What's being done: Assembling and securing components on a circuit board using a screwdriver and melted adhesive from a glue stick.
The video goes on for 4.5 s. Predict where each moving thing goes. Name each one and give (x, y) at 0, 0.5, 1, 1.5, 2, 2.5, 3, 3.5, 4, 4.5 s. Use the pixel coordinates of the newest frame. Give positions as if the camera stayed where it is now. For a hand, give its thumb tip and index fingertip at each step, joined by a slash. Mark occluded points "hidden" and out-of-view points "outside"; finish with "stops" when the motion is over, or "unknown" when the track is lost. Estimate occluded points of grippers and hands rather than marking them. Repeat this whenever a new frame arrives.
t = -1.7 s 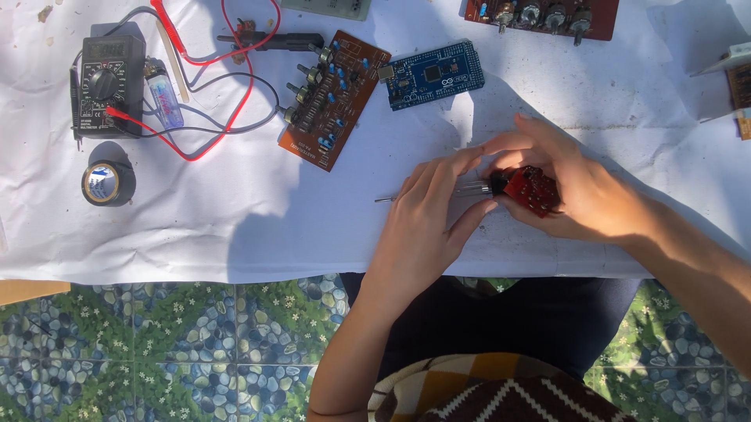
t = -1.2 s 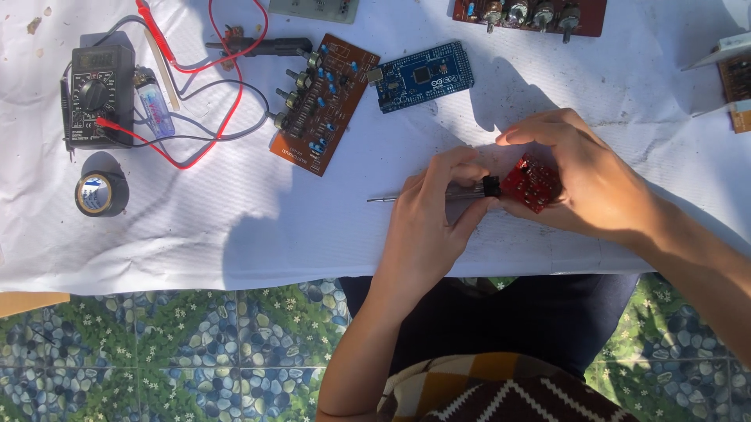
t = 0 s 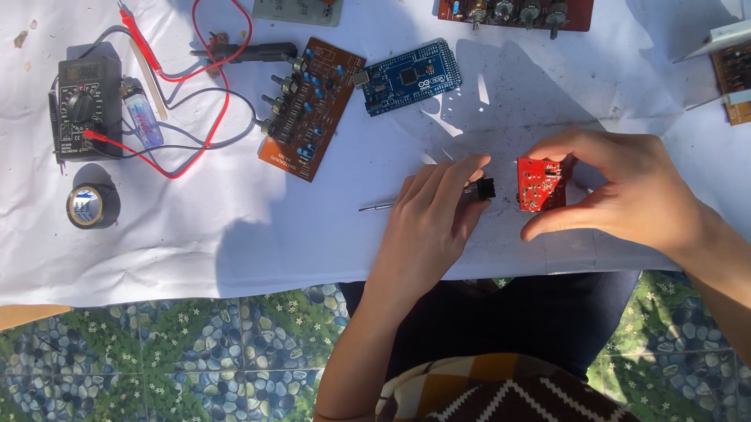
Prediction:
small red circuit board: (541, 185) (511, 186) (511, 188) (514, 184) (514, 184) (513, 185) (508, 180) (514, 178) (521, 178) (523, 176)
clear-handled screwdriver: (425, 198) (423, 197) (422, 198) (421, 197) (421, 198) (421, 198) (420, 197) (420, 196) (432, 198) (437, 188)
small black connector: (486, 189) (478, 189) (477, 189) (483, 187) (484, 186) (481, 186) (479, 173) (487, 174) (496, 175) (496, 174)
left hand: (484, 204)/(484, 164) (481, 206)/(474, 154) (479, 207)/(474, 156) (480, 203)/(476, 155) (480, 203)/(475, 157) (478, 201)/(475, 156) (475, 199)/(472, 156) (478, 201)/(471, 157) (451, 196)/(459, 184) (455, 183)/(438, 158)
right hand: (528, 240)/(534, 158) (501, 224)/(495, 160) (507, 225)/(492, 164) (510, 222)/(498, 157) (509, 221)/(496, 156) (507, 218)/(493, 160) (506, 209)/(476, 188) (508, 212)/(485, 190) (515, 216)/(495, 189) (511, 216)/(496, 191)

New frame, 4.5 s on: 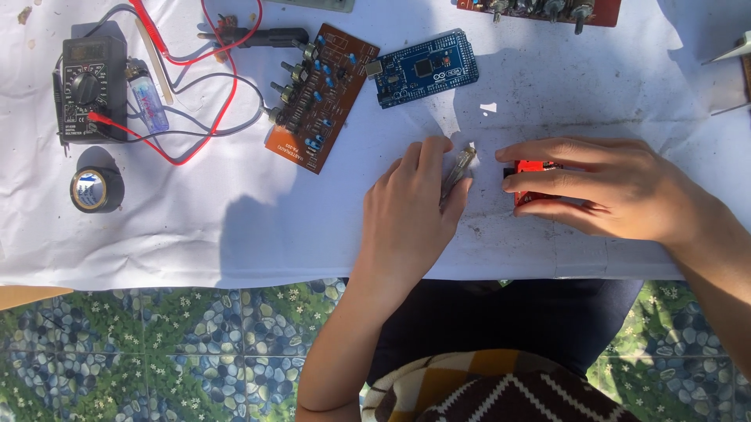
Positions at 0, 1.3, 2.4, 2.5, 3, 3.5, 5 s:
small red circuit board: (537, 177) (535, 174) (533, 164) (532, 163) (532, 159) (533, 166) (531, 165)
clear-handled screwdriver: (447, 185) (442, 173) (440, 169) (440, 168) (443, 169) stops
small black connector: (509, 173) (504, 160) (501, 161) (501, 160) (502, 154) (504, 159) (499, 160)
left hand: (466, 181)/(449, 154) (436, 177)/(444, 163) (434, 173)/(443, 156) (435, 173)/(442, 157) (443, 175)/(446, 157) (451, 171)/(453, 156) (460, 175)/(460, 158)
right hand: (522, 218)/(508, 191) (525, 207)/(500, 180) (532, 207)/(511, 137) (530, 205)/(509, 138) (528, 206)/(509, 135) (517, 204)/(498, 155) (515, 209)/(493, 144)

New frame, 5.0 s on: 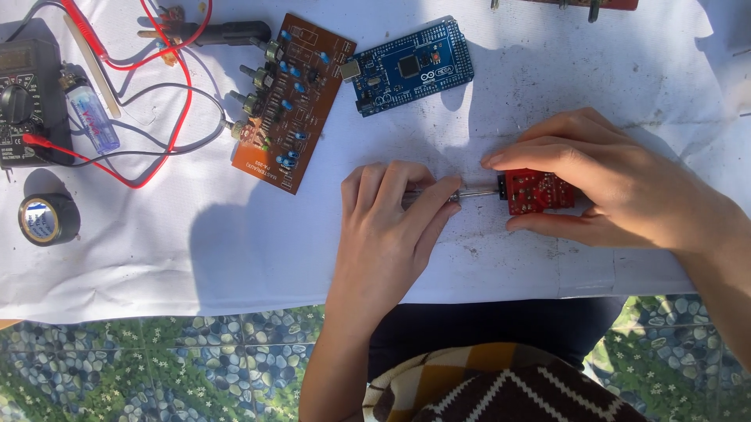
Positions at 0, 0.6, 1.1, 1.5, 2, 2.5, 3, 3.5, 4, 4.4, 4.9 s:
translucent purple lighter: (90, 115) (90, 115) (90, 115) (90, 115) (90, 115) (90, 115) (90, 115) (90, 115) (90, 115) (90, 94) (90, 66)
left hand: (456, 200)/(456, 182) (499, 208)/(495, 170) (498, 196)/(495, 176) (480, 198)/(478, 179) (475, 190)/(477, 188) (477, 193)/(476, 186) (482, 200)/(481, 180) (489, 225)/(472, 193) (433, 225)/(432, 208) (83, 89)/(63, 107) (140, 83)/(108, 104)
right hand: (518, 229)/(494, 161) (529, 233)/(521, 147) (532, 227)/(526, 128) (530, 226)/(532, 123) (526, 227)/(532, 117) (523, 228)/(529, 114) (526, 241)/(528, 111) (656, 170)/(630, 126) (716, 107)/(671, 155) (709, 101)/(669, 151) (314, 231)/(372, 225)

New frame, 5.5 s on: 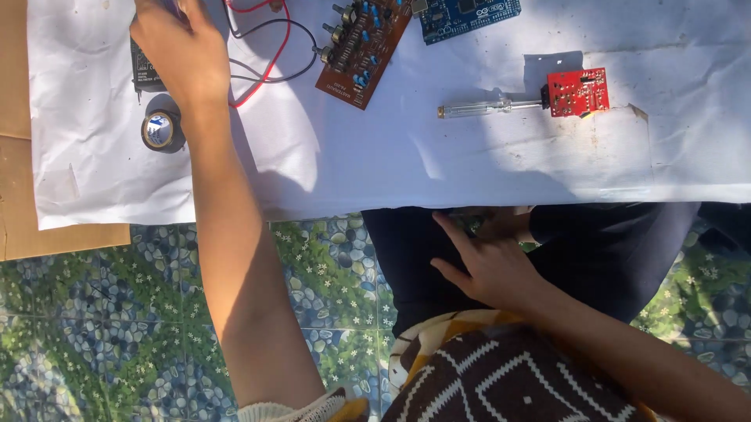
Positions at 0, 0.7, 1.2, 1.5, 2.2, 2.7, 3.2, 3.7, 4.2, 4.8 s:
translucent purple lighter: (217, 35) (224, 114) (522, 255) (626, 153) outside outside outside outside outside outside
translucent white glue stick: hidden (235, 80) (533, 193) (655, 89) outside outside outside outside outside outside
left hand: (179, 4)/(182, 14) (250, 114)/(266, 121) (524, 246)/(509, 230) (618, 154)/(595, 146) outside outside outside outside outside outside
right hand: (434, 270)/(434, 222) (410, 246)/(430, 222) (654, 254)/(614, 221) (708, 189)/(630, 118) outside outside outside outside outside outside

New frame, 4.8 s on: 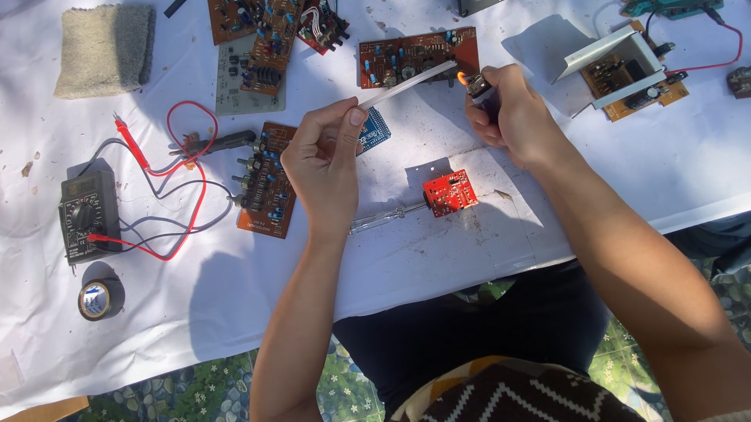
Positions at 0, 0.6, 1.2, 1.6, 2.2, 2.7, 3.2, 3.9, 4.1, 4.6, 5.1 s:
translucent purple lighter: (485, 98) (484, 99) (490, 102) (493, 103) (492, 102) (491, 104) (493, 106) (495, 108) (494, 108) (492, 107) (525, 106)
translucent white glue stick: (407, 84) (413, 93) (414, 93) (416, 93) (418, 91) (422, 93) (423, 93) (421, 93) (420, 94) (421, 94) (412, 89)
left hand: (357, 113)/(356, 103) (360, 115)/(362, 107) (363, 114)/(365, 108) (365, 114)/(367, 107) (364, 111)/(369, 105) (368, 113)/(372, 106) (365, 112)/(371, 107) (367, 113)/(369, 105) (367, 113)/(369, 105) (369, 113)/(374, 108) (354, 109)/(363, 107)
right hand: (488, 75)/(489, 119) (488, 75)/(489, 121) (495, 78)/(495, 126) (498, 78)/(497, 126) (497, 78)/(497, 127) (494, 79)/(496, 129) (497, 80)/(498, 130) (497, 83)/(498, 132) (497, 82)/(498, 132) (496, 84)/(497, 132) (547, 82)/(514, 130)

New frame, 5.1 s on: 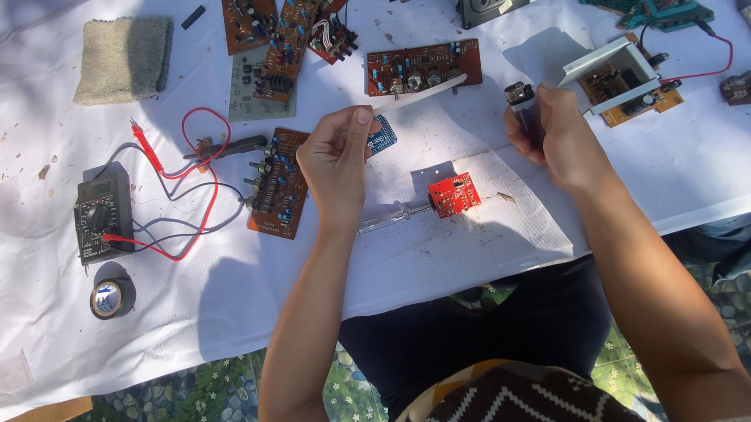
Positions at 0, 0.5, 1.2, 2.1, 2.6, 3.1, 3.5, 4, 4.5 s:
translucent purple lighter: (526, 113) (526, 145) (535, 131) stops
translucent white glue stick: (419, 95) (425, 171) (442, 177) (463, 181) (467, 182) (469, 185) (471, 186) (465, 190) (471, 192)
left hand: (364, 113)/(371, 112) (387, 157)/(388, 162) (437, 189)/(423, 147) (421, 217)/(407, 192) (444, 228)/(421, 179) (444, 212)/(421, 183) (442, 212)/(420, 185) (441, 215)/(419, 189) (442, 214)/(417, 191)
right hand: (546, 88)/(516, 135) (517, 141)/(521, 136) (435, 183)/(446, 172) (457, 184)/(457, 177) (459, 183)/(460, 177) (462, 187)/(461, 180) (463, 186)/(463, 181) (458, 186)/(456, 188) (460, 190)/(458, 189)

